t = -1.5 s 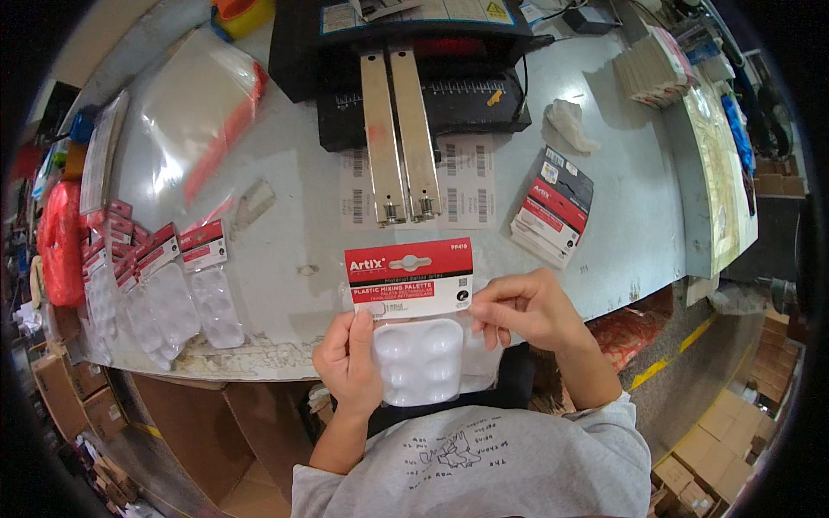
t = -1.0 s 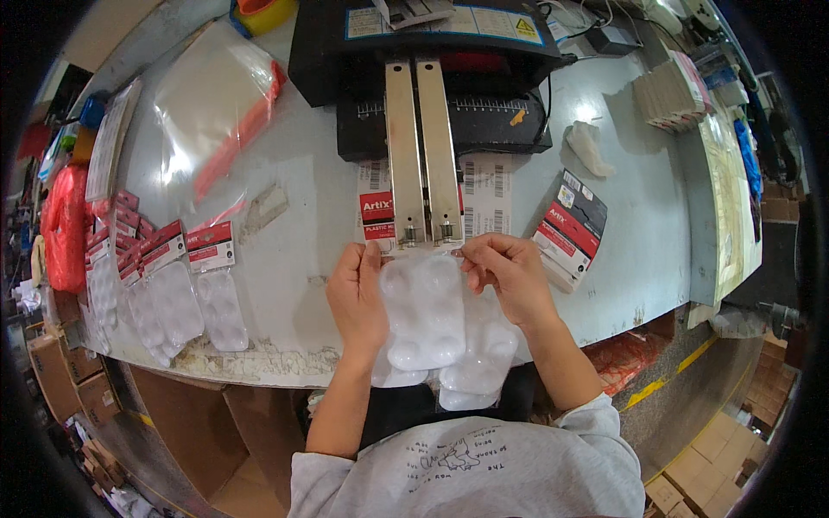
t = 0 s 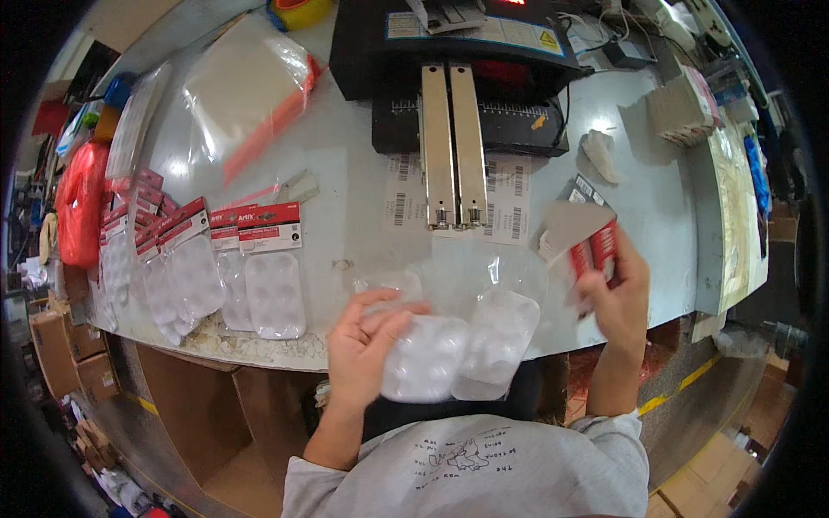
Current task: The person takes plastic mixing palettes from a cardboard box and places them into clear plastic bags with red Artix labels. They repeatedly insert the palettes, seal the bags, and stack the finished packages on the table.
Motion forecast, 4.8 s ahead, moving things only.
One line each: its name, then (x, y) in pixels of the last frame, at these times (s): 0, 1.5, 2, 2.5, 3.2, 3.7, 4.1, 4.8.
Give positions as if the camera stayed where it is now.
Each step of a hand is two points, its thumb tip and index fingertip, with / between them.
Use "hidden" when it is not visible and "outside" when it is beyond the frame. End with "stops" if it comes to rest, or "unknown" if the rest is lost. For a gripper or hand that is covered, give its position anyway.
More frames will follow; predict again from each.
white palette in clear bag: (422, 356) (439, 302) (330, 297) (293, 292) stops
red Artix header card: (586, 249) (434, 212) (318, 220) (275, 224) stops
white palette in clear bag: (500, 335) (500, 335) (500, 335) (497, 335) (472, 364) (444, 358) (442, 322) (443, 292)
red Artix header card: hidden (578, 229) (578, 229) (579, 224) (498, 306) (452, 282) (439, 243) (438, 207)
left hand: (403, 321)/(398, 298) (395, 239)/(399, 259) (308, 241)/(295, 222) (475, 293)/(471, 291) (448, 329)/(446, 328) (394, 300)/(404, 312) (392, 263)/(397, 282) (394, 238)/(399, 261)
right hand: (569, 275)/(578, 226) (488, 238)/(481, 250) (562, 218)/(595, 185) (561, 235)/(588, 206) (488, 320)/(495, 302) (502, 310)/(495, 319) (487, 262)/(482, 271) (489, 232)/(480, 240)

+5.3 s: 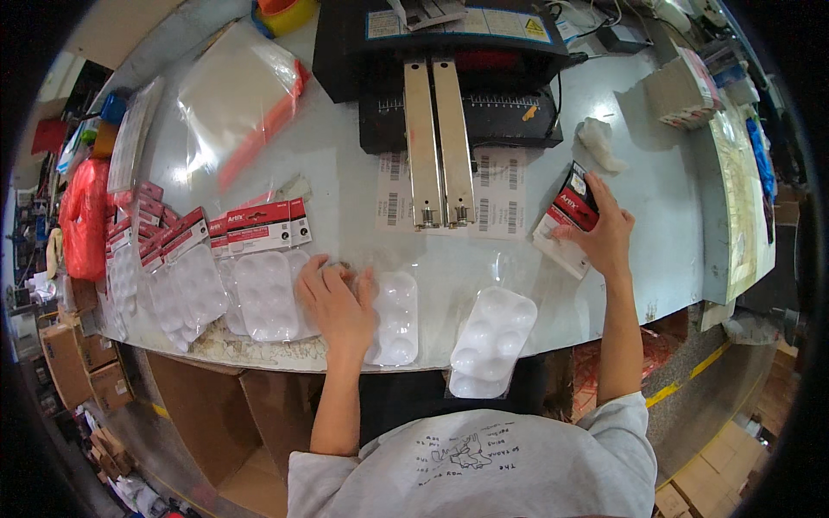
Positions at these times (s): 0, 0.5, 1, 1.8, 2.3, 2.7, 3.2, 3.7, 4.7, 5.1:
white palette in clear bag: (392, 317) (446, 373) (459, 365) (437, 293) (320, 296) (327, 292) stops
red Artix header card: (570, 220) (473, 297) (471, 306) (427, 207) (312, 222) (329, 219) stops
white palette in clear bag: (494, 334) (494, 334) (494, 334) (494, 334) (494, 334) (494, 337) (466, 367) (464, 363) (437, 293) (435, 294)
red Artix header card: hidden (572, 219) (572, 219) (572, 219) (572, 219) (568, 216) (505, 303) (477, 302) (428, 209) (427, 208)
left hand: (359, 281)/(342, 277) (429, 335)/(440, 321) (434, 328)/(436, 330) (384, 235)/(392, 256) (288, 246)/(272, 236) (490, 291)/(479, 281) (443, 331)/(452, 328) (437, 330)/(439, 331) (385, 237)/(396, 258) (372, 237)/(384, 248)
right hand: (556, 233)/(589, 181) (473, 316)/(473, 274) (472, 324)/(477, 298) (484, 235)/(475, 247) (549, 233)/(584, 188) (563, 235)/(592, 179) (508, 314)/(513, 280) (481, 310)/(489, 284) (484, 239)/(476, 247) (501, 224)/(494, 226)

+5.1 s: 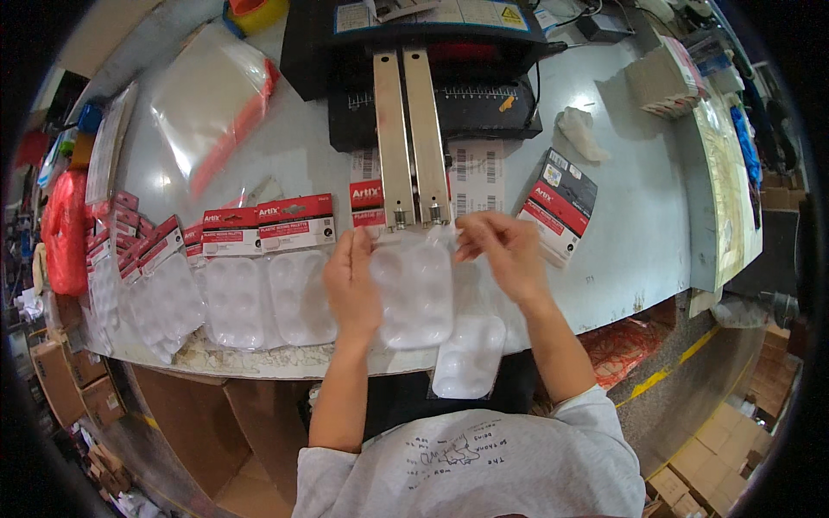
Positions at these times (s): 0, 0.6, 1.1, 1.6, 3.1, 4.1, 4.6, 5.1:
white palette in clear bag: (413, 295) (282, 325) stops
red Artix header card: (400, 206) (263, 231) (263, 231) (263, 231) (263, 231) hidden hidden hidden
white palette in clear bag: (469, 356) (461, 351) (452, 365) (438, 371) (361, 310) (317, 297) stops
red Artix header card: (554, 207) (554, 196) (470, 295) (459, 299) (335, 220) (270, 240) stops
white palette in clear bag: hidden hidden hidden (490, 355) (490, 355) (485, 367) (448, 382) (437, 376)
red Artix header card: hidden hidden (551, 198) (551, 198) (551, 198) (552, 205) (483, 306) (462, 312)
left hand: (346, 239)/(360, 249) (437, 306)/(427, 306) (427, 322)/(440, 322) (416, 319)/(419, 323) (300, 251)/(300, 241) (478, 331)/(466, 330) (445, 338)/(444, 322) (431, 333)/(432, 332)
right hand: (479, 220)/(473, 222) (543, 204)/(574, 170) (458, 299)/(475, 276) (466, 289)/(478, 276) (517, 205)/(545, 169) (544, 216)/(573, 186) (479, 312)/(486, 288) (463, 326)/(471, 299)

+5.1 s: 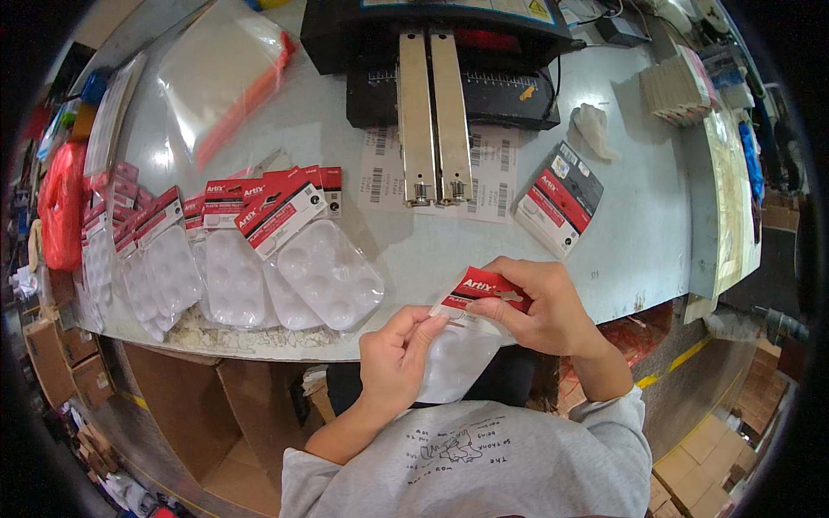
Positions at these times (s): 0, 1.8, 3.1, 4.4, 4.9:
white palette in clear bag: (455, 360) (422, 264) (200, 322) hidden hidden
red Artix header card: (479, 295) (415, 182) (197, 248) hidden hidden
left hand: (439, 318)/(440, 317) (372, 210)/(386, 231) (284, 284)/(264, 247) (537, 346)/(582, 319) (506, 352)/(547, 313)
right hand: (476, 311)/(483, 285) (473, 215)/(465, 218) (393, 290)/(383, 260) (489, 472)/(507, 494) (483, 464)/(502, 486)

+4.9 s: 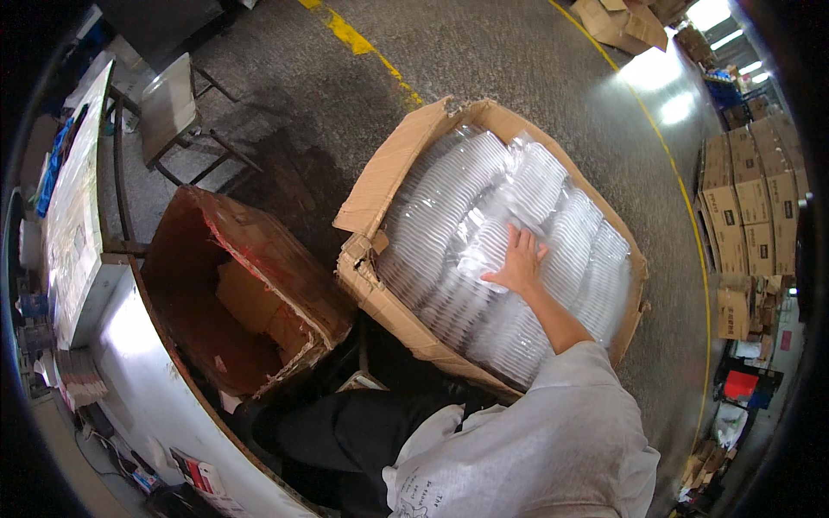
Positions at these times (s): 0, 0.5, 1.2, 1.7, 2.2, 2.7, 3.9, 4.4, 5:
stack of bagged white palettes: (488, 249) (488, 249) (488, 249) (496, 244) (499, 245) (492, 259) outside outside outside
stack of bagged white palettes: hidden hidden hidden hidden hidden hidden outside (279, 505) outside
left hand: outside outside outside outside (293, 502)/(280, 496) (288, 502)/(276, 495) outside/(314, 516) (364, 510)/(335, 489) (354, 513)/(316, 498)
right hand: (485, 276)/(515, 223) (481, 274)/(503, 231) (494, 261)/(508, 213) (502, 250)/(503, 210) (504, 252)/(508, 213) (503, 265)/(512, 226) outside outside/(239, 500) (283, 511)/(230, 501)

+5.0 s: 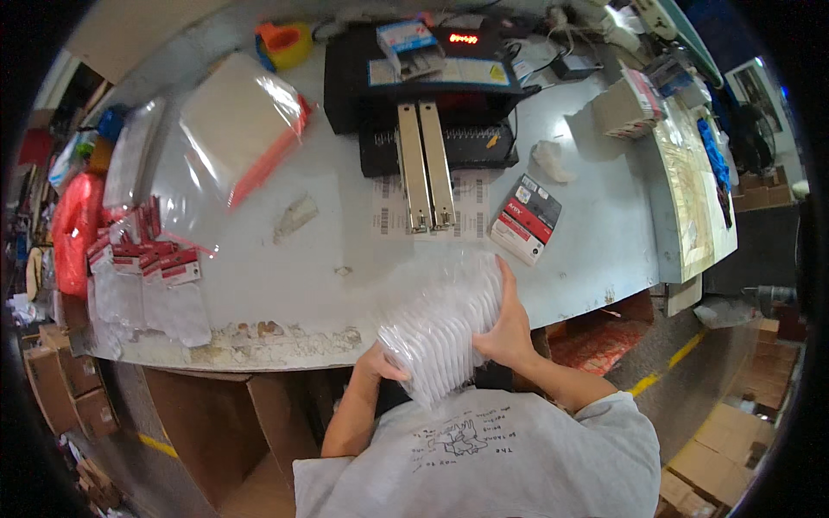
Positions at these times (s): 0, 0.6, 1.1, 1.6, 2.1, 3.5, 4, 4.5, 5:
stack of bagged white palettes: (418, 352) (392, 349) (424, 331) stops
stack of bagged white palettes: (469, 308) (502, 320) (483, 317) stops
worn cardboard box with red-stained lining: (582, 326) (582, 326) (582, 326) (582, 326) (582, 326) (582, 326) (582, 326) (575, 317) (573, 309)
left hand: (406, 379)/(417, 324) (395, 349)/(378, 308) (420, 326)/(404, 307) (319, 386)/(319, 374) (336, 393)/(330, 409) (331, 360)/(318, 357) (333, 365)/(320, 363) (344, 328)/(330, 321) (319, 355)/(310, 352)
right hand: (468, 327)/(504, 258) (502, 305)/(500, 254) (475, 316)/(506, 265) (552, 320)/(544, 326) (486, 367)/(487, 369) (466, 352)/(459, 360) (492, 346)/(491, 344) (510, 370)/(508, 370) (524, 369)/(523, 366)

